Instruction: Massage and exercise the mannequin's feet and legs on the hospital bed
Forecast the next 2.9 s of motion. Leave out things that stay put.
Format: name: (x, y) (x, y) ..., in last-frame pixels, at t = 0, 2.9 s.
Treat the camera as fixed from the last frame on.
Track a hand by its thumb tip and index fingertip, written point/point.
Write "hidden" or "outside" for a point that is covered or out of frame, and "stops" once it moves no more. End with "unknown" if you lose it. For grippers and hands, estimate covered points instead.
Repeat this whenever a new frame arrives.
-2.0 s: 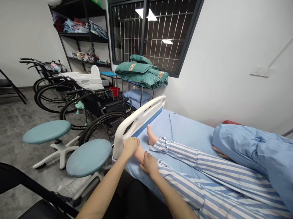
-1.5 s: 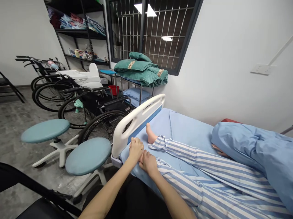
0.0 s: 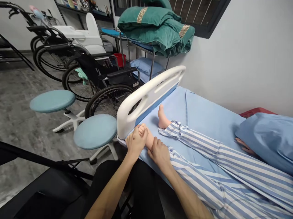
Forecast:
right hand: (150, 149)/(154, 142) (159, 125)/(161, 118)

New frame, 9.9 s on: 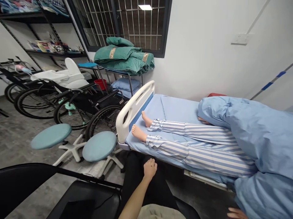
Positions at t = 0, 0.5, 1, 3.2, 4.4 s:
left hand: (153, 163)/(154, 164) (150, 186)/(151, 188) (85, 208)/(84, 202) unknown

